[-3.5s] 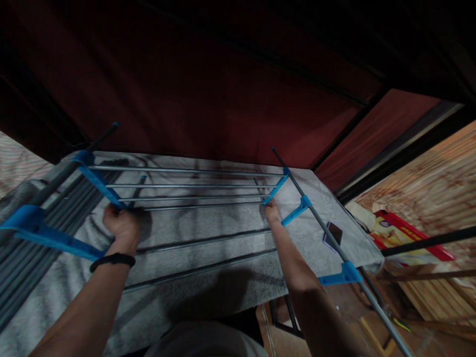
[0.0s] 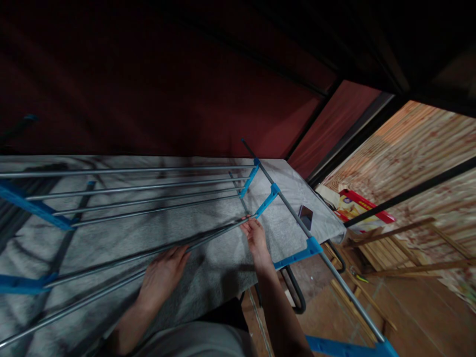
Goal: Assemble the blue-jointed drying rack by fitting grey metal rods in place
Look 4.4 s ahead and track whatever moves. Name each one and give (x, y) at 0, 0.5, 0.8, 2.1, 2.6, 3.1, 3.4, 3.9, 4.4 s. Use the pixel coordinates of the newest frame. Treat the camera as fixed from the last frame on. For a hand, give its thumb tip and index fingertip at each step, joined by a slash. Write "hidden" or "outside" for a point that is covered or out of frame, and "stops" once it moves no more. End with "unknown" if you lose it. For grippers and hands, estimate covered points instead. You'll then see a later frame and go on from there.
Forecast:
grey metal rod: (173, 256) (172, 253) (172, 252) (172, 249) (174, 250) (168, 248) (171, 246) (178, 240) (173, 251)
left hand: (186, 254)/(188, 248) (187, 250)/(189, 246) (188, 250)/(189, 245) (191, 247)/(190, 245) (188, 249)/(190, 246) (184, 248)/(186, 242) (185, 246)/(187, 241) (188, 243)/(188, 236) (182, 252)/(184, 247)
right hand: (248, 219)/(249, 220) (248, 218)/(249, 218) (248, 219)/(249, 218) (247, 220)/(247, 219) (242, 220)/(243, 220) (240, 222)/(241, 222) (241, 218)/(242, 218) (251, 205)/(251, 207) (240, 223)/(240, 223)

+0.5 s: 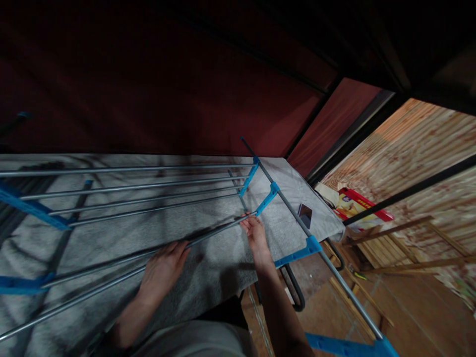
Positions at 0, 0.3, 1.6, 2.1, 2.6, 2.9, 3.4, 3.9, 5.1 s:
grey metal rod: (171, 253) (171, 252) (171, 249) (173, 250) (167, 248) (169, 245) (177, 240) (172, 251) (173, 241)
left hand: (186, 250)/(188, 245) (187, 249)/(188, 245) (190, 247)/(189, 245) (187, 249)/(189, 245) (183, 248)/(185, 242) (184, 246)/(186, 240) (187, 243)/(187, 236) (181, 251)/(183, 247) (186, 241)/(188, 237)
right hand: (247, 218)/(248, 217) (248, 218)/(248, 217) (247, 219)/(246, 218) (241, 219)/(242, 219) (239, 221)/(240, 221) (240, 218)/(241, 218) (250, 204)/(251, 206) (239, 222)/(239, 222) (243, 217)/(244, 216)

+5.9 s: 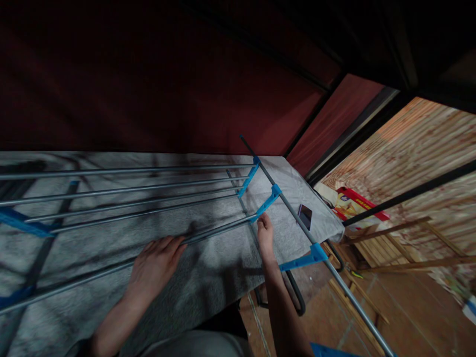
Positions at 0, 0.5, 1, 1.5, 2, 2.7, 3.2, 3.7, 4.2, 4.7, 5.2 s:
blue-jointed drying rack frame: (168, 206) (170, 206) (158, 214) (158, 214) (163, 214) (167, 212) (167, 211) stops
grey metal rod: (168, 248) (171, 247) (166, 252) (160, 256) (163, 254) (169, 247) (166, 251) (167, 249) (173, 244) stops
left hand: (183, 246)/(184, 240) (184, 245)/(186, 240) (181, 252)/(185, 250) (102, 281)/(113, 277) outside outside outside (7, 287)/outside (13, 295)/(4, 286) (17, 294)/(8, 281) (17, 292)/(7, 282)
right hand: (260, 221)/(260, 213) (258, 221)/(258, 211) (227, 242)/(223, 227) (212, 243)/(197, 238) (214, 241)/(198, 236) (201, 244)/(187, 237) outside outside outside (1, 302)/(9, 297) outside

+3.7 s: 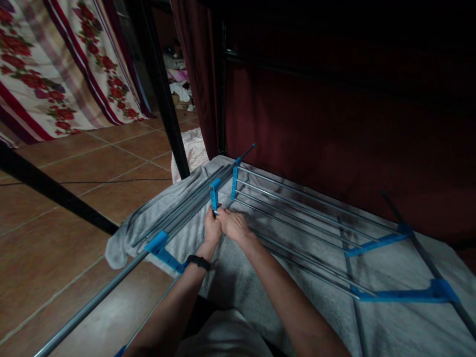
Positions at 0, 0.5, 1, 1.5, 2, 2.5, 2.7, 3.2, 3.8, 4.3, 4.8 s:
left hand: (223, 214)/(220, 208) (220, 218)/(220, 212) (220, 219)/(220, 211) (221, 218)/(220, 211) (262, 257)/(265, 248) (265, 247)/(268, 245) (264, 247)/(269, 245) (266, 247)/(268, 245) (269, 250)/(269, 246) stops
right hand: (218, 217)/(217, 216) (220, 217)/(219, 216) (220, 219)/(219, 218) (220, 220)/(220, 213) (346, 310)/(346, 298) (359, 301)/(358, 292) (359, 300)/(357, 292) (356, 297)/(357, 295) stops

